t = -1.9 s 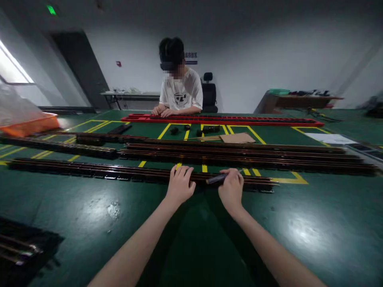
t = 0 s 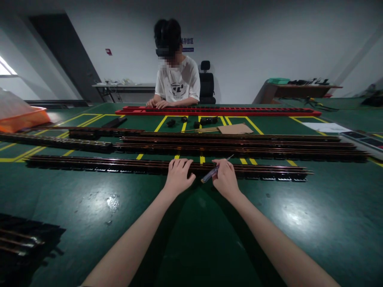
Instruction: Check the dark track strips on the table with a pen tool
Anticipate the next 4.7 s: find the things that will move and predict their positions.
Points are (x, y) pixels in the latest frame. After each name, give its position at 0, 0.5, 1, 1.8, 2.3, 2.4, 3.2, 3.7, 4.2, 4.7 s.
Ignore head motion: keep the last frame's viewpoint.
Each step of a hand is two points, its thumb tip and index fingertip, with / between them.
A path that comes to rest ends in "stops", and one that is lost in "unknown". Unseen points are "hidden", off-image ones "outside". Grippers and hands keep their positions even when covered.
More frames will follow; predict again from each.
long dark track strip with copper rails: (165, 167) (179, 168) (182, 168) (196, 169) (205, 170) (206, 170) (220, 172) (232, 173) (234, 173) (239, 173)
right hand: (217, 175)/(213, 165) (224, 173)/(220, 165) (218, 174)/(211, 166) (217, 173)/(211, 167) (213, 175)/(208, 168) (214, 174)/(209, 167) (212, 175)/(206, 167) (214, 176)/(209, 168) (213, 172)/(207, 167) (210, 175)/(204, 168)

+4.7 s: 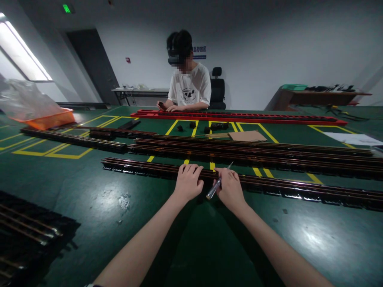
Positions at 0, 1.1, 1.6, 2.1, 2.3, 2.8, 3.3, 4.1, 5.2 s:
long dark track strip with copper rails: (253, 183) (263, 183) (270, 183) (278, 185) (278, 184) (282, 185) (286, 186) (293, 186) (298, 187)
right hand: (220, 182)/(214, 175) (224, 182)/(220, 174) (223, 181)/(219, 173) (229, 181)/(223, 174) (223, 181)/(218, 172) (226, 181)/(220, 174) (220, 178)/(218, 170) stops

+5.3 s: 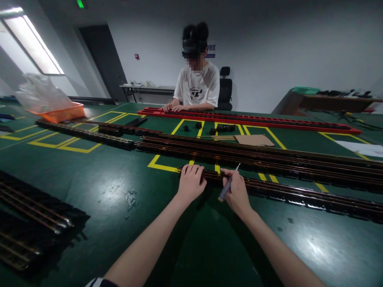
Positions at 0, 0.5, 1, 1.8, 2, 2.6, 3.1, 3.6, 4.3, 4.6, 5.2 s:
long dark track strip with copper rails: (308, 197) (305, 197) (298, 195) (277, 192) (273, 190) (262, 188) (257, 188) (255, 188) (255, 186) (256, 187) (258, 187)
pen tool with clear handle and metal tip: (229, 183) (222, 187) (213, 194) (203, 150) (192, 153) (181, 154) (180, 156) (184, 155) (183, 155) (188, 156) (194, 158)
left hand: (204, 177)/(204, 170) (190, 174)/(195, 168) (181, 174)/(165, 159) (161, 168)/(157, 160) (155, 167)/(157, 162) (156, 162)/(161, 160) (155, 162)/(160, 158) (155, 162)/(160, 159) (159, 160)/(161, 159) (161, 160)/(164, 159) (162, 161)/(166, 159)
right hand: (224, 178)/(223, 174) (219, 182)/(215, 176) (210, 184)/(203, 174) (192, 149)/(188, 156) (181, 156)/(183, 157) (176, 153)/(174, 155) (175, 154)/(172, 158) (178, 152)/(176, 158) (177, 154)/(174, 158) (182, 153)/(180, 159) (189, 152)/(187, 160)

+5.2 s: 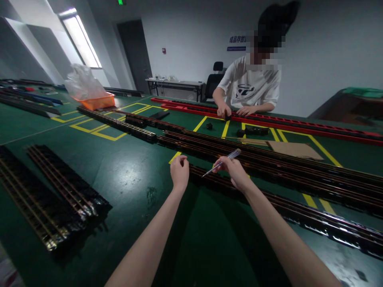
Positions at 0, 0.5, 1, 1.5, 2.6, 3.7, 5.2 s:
pen tool with clear handle and metal tip: (223, 163) (224, 160) (224, 160) (224, 161) (242, 168) (243, 167) (247, 168)
left hand: (184, 160)/(188, 159) (184, 160)/(188, 159) (184, 161)/(188, 159) (193, 163)/(199, 161) (206, 168)/(206, 172) (208, 168)/(209, 172) (210, 170)/(208, 173)
right hand: (218, 156)/(215, 164) (218, 155)/(213, 162) (218, 155)/(215, 162) (218, 156)/(215, 163) (236, 163)/(231, 169) (235, 162)/(231, 169) (241, 162)/(238, 170)

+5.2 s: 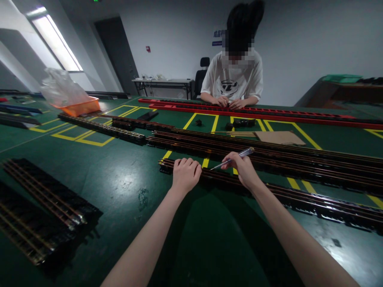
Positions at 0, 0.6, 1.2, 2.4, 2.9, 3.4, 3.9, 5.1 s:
long dark track strip with copper rails: (287, 196) (284, 195) (282, 194) (277, 194) (277, 194) (278, 194) (274, 193) (270, 192)
left hand: (199, 165)/(198, 168) (192, 162)/(193, 166) (197, 164)/(198, 167) (191, 161)/(190, 168) (193, 163)/(195, 166) (205, 166)/(205, 169) (199, 163)/(199, 168) (193, 162)/(194, 166)
right hand: (227, 154)/(225, 162) (220, 156)/(217, 163) (222, 156)/(218, 162) (229, 156)/(226, 162) (228, 156)/(225, 162) (229, 155)/(225, 162) (226, 156)/(222, 162) (232, 155)/(228, 161)

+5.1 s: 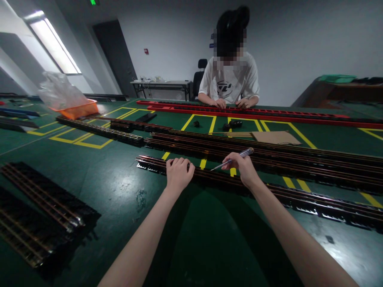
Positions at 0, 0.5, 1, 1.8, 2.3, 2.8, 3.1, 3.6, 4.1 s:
long dark track strip with copper rails: (266, 191) (266, 191) (265, 192) (261, 191) (258, 190) (255, 189) (254, 189) (253, 190) (251, 189)
left hand: (191, 163)/(191, 167) (191, 163)/(191, 167) (203, 166)/(202, 171) (194, 163)/(194, 169) (190, 162)/(191, 168) (187, 162)/(189, 167) (190, 163)/(191, 167) (205, 168)/(204, 172) (200, 165)/(200, 171)

